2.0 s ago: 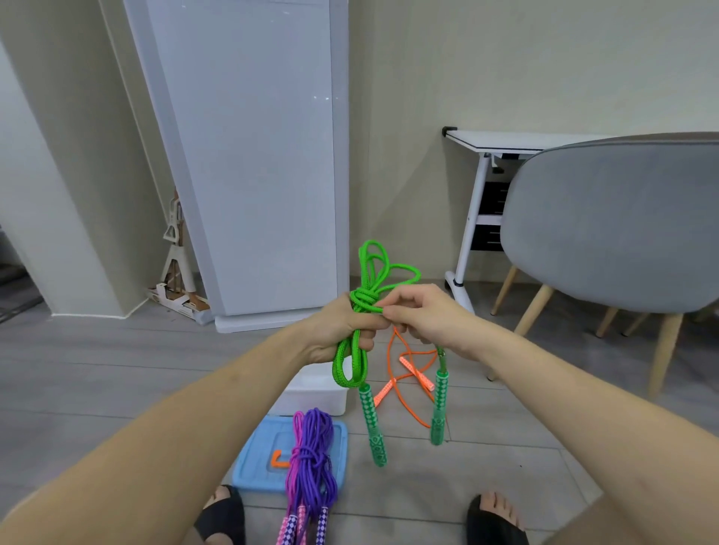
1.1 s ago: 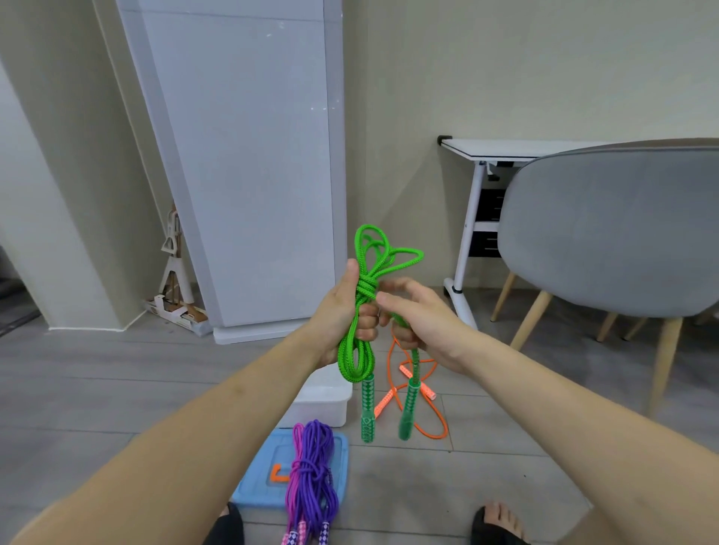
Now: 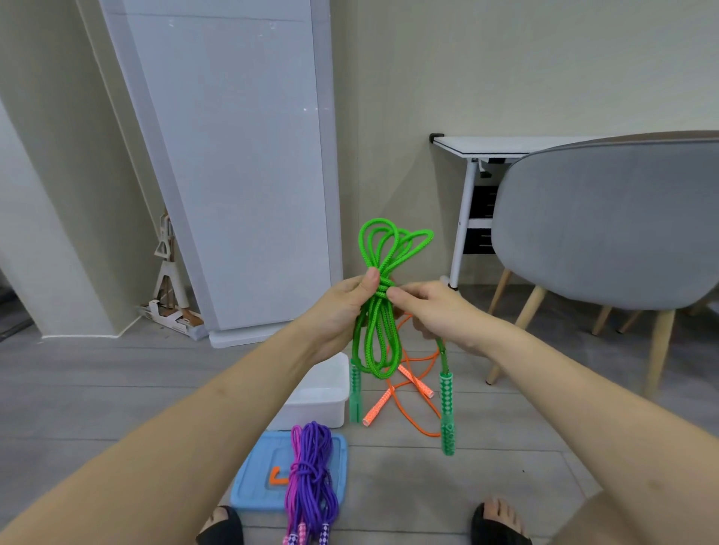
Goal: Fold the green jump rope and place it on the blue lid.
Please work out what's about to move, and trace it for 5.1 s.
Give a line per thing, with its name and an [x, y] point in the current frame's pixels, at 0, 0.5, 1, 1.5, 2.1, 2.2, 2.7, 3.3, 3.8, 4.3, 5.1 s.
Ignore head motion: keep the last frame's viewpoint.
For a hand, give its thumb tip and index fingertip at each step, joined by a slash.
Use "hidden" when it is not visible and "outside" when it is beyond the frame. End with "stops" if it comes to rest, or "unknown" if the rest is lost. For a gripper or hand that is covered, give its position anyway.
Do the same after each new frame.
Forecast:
green jump rope: [382, 289] [379, 284] [380, 287] [382, 287] [367, 265] [365, 266] [368, 260] [368, 253] [375, 260] [364, 255] [372, 265]
left hand: [378, 270]/[401, 291] [377, 264]/[386, 284] [389, 319]/[401, 299] [393, 288]/[404, 304] [372, 262]/[394, 277] [371, 264]/[382, 281] [366, 255]/[378, 281] [362, 246]/[375, 267] [369, 256]/[374, 284] [366, 252]/[371, 283] [372, 259]/[381, 285]
right hand: [388, 287]/[382, 302] [386, 286]/[378, 306] [390, 286]/[409, 319] [387, 291]/[411, 323] [410, 275]/[408, 301] [405, 267]/[388, 302] [400, 296]/[401, 311] [426, 291]/[427, 295] [445, 257]/[435, 262] [396, 279]/[391, 289] [398, 276]/[396, 276]

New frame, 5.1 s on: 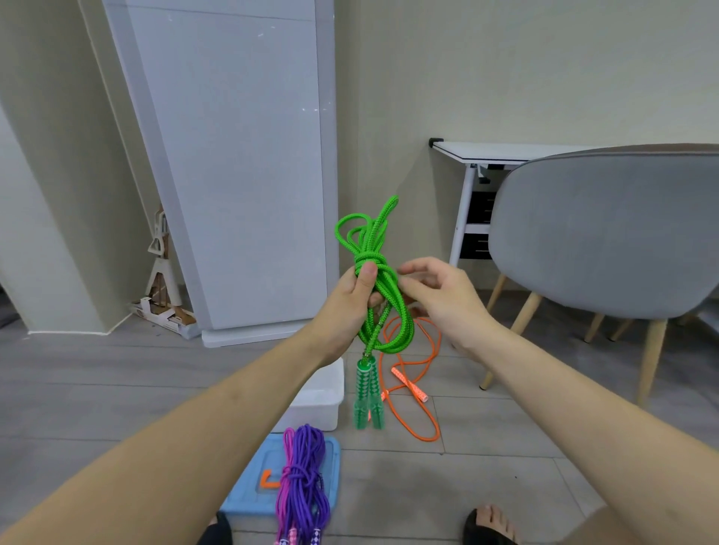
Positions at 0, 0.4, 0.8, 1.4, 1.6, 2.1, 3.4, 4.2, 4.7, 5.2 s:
green jump rope: [373, 267] [396, 291] [402, 297] [412, 317] [410, 319] [423, 326] [444, 305] [438, 307] [423, 302] [435, 303]
left hand: [374, 261]/[381, 288] [399, 294]/[405, 305] [407, 304]/[411, 301] [416, 321]/[416, 327] [413, 321]/[415, 329] [429, 314]/[435, 323] [420, 384]/[425, 379] [410, 371]/[403, 355] [386, 340]/[389, 349] [393, 369]/[392, 375]
right hand: [399, 279]/[397, 279] [402, 254]/[388, 277] [414, 255]/[405, 265] [427, 237]/[415, 249] [410, 242]/[395, 261] [409, 240]/[430, 271] [442, 234]/[456, 266] [441, 231]/[443, 262] [440, 240]/[443, 257] [462, 239]/[472, 240]

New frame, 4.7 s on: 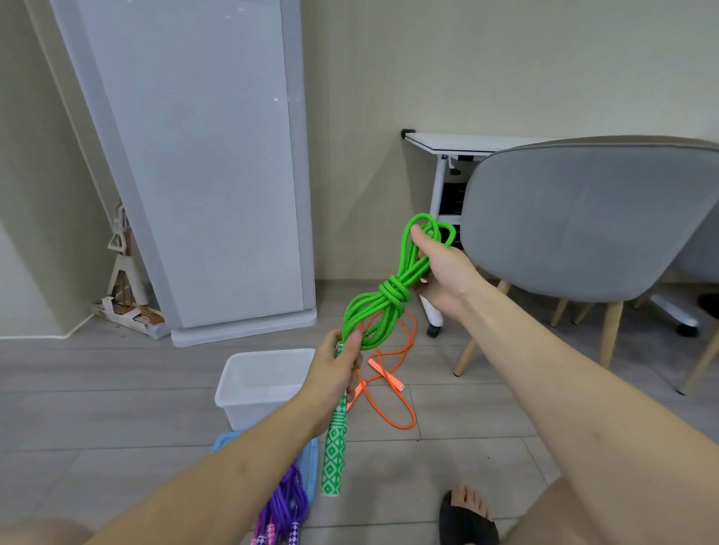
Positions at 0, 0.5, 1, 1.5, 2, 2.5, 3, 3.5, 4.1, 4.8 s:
green jump rope: [393, 292] [405, 293] [403, 282] [402, 272] [362, 318] [293, 378] [274, 455] [280, 458] [283, 457] [306, 460]
purple jump rope: [286, 498] [286, 498] [286, 498] [286, 498] [286, 498] [286, 498] [286, 498] [286, 498] [247, 433] [278, 433]
left hand: [357, 331]/[361, 340] [365, 361]/[365, 366] [367, 357]/[370, 359] [376, 357]/[374, 360] [339, 397]/[327, 399] [283, 498]/[274, 474] outside outside/[259, 541] [271, 493]/[269, 495] [297, 492]/[304, 470]
right hand: [409, 229]/[412, 247] [430, 228]/[440, 229] [431, 220]/[421, 230] [435, 205]/[421, 212] [386, 257]/[383, 267] [303, 321]/[300, 325] [278, 415]/[278, 424] [276, 444]/[290, 422] [300, 455]/[300, 450] [324, 479]/[309, 481]

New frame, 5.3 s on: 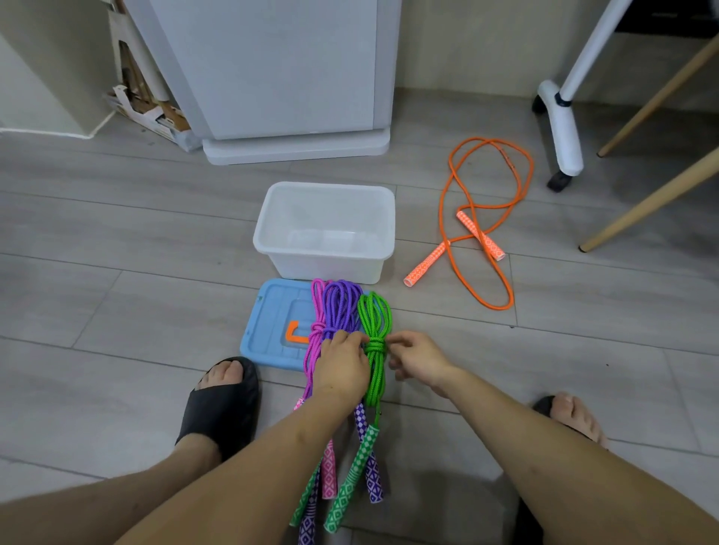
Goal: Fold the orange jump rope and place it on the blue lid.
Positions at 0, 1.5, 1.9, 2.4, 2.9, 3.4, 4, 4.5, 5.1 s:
orange jump rope: [479, 219] [507, 213] [510, 242] [522, 248] [583, 193] [546, 176] [560, 181] [518, 188] [516, 194]
purple jump rope: [342, 326] [338, 365] stops
left hand: [358, 348]/[366, 339] [453, 205]/[456, 215] outside/[667, 10] unknown
right hand: [396, 349]/[385, 344] [548, 211]/[540, 183] [663, 278]/[660, 220] [711, 24]/[678, 53] outside outside outside outside outside

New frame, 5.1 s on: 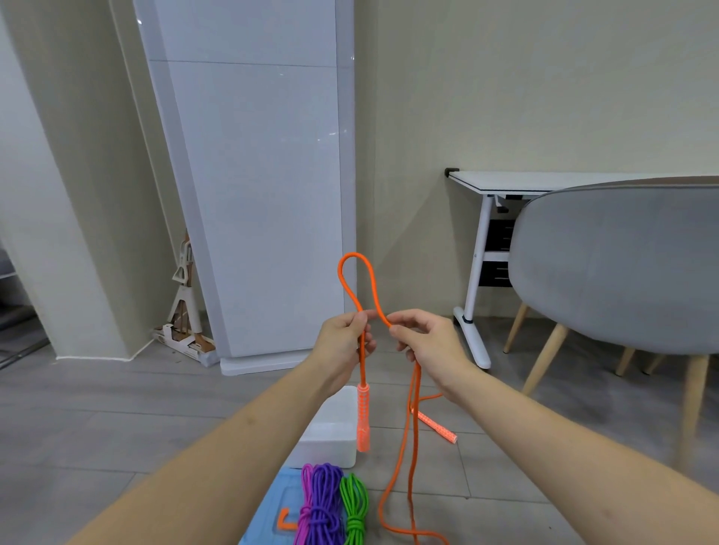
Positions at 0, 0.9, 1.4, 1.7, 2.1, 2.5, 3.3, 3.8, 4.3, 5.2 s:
orange jump rope: [410, 388] [391, 358] [388, 377] [387, 367] [384, 355] [382, 358] [338, 334] [358, 335] [359, 338] [310, 327]
left hand: [362, 315]/[380, 317] [319, 300]/[331, 305] [358, 328]/[369, 340] [375, 332]/[386, 342] [384, 332]/[390, 342] [384, 350]/[387, 364] [343, 322]/[351, 340] [356, 319]/[366, 334] [357, 315]/[374, 328] [292, 283]/[307, 292]
right hand: [393, 328]/[387, 319] [418, 360]/[417, 368] [411, 333]/[408, 336] [400, 330]/[395, 336] [390, 328]/[385, 334] [389, 350]/[394, 346] [441, 312]/[431, 315] [387, 324]/[388, 320] [368, 334]/[368, 333] [412, 410]/[409, 399]

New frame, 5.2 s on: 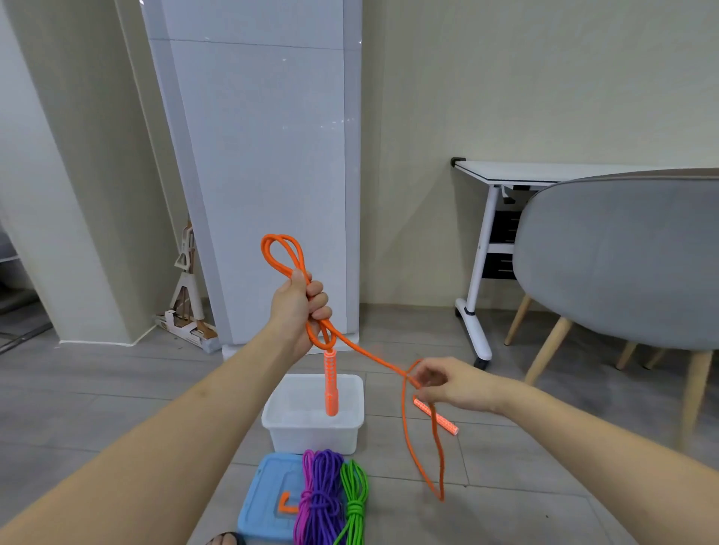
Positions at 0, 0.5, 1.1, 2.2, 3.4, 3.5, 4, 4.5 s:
orange jump rope: [315, 315] [337, 314] [329, 310] [365, 336] [338, 316] [340, 315] [365, 314] [367, 316]
left hand: [296, 270]/[312, 279] [323, 269]/[338, 280] [318, 261]/[330, 282] [376, 303]/[394, 334] [352, 301]/[348, 319] [354, 301]/[351, 318] [372, 299]/[382, 309] [374, 301]/[386, 315]
right hand: [415, 399]/[412, 389] [365, 378]/[366, 383] [374, 357]/[369, 367] [376, 330]/[373, 329] [460, 280]/[472, 306] [463, 291]/[459, 300] [399, 302]/[394, 295] [381, 317]/[370, 308]

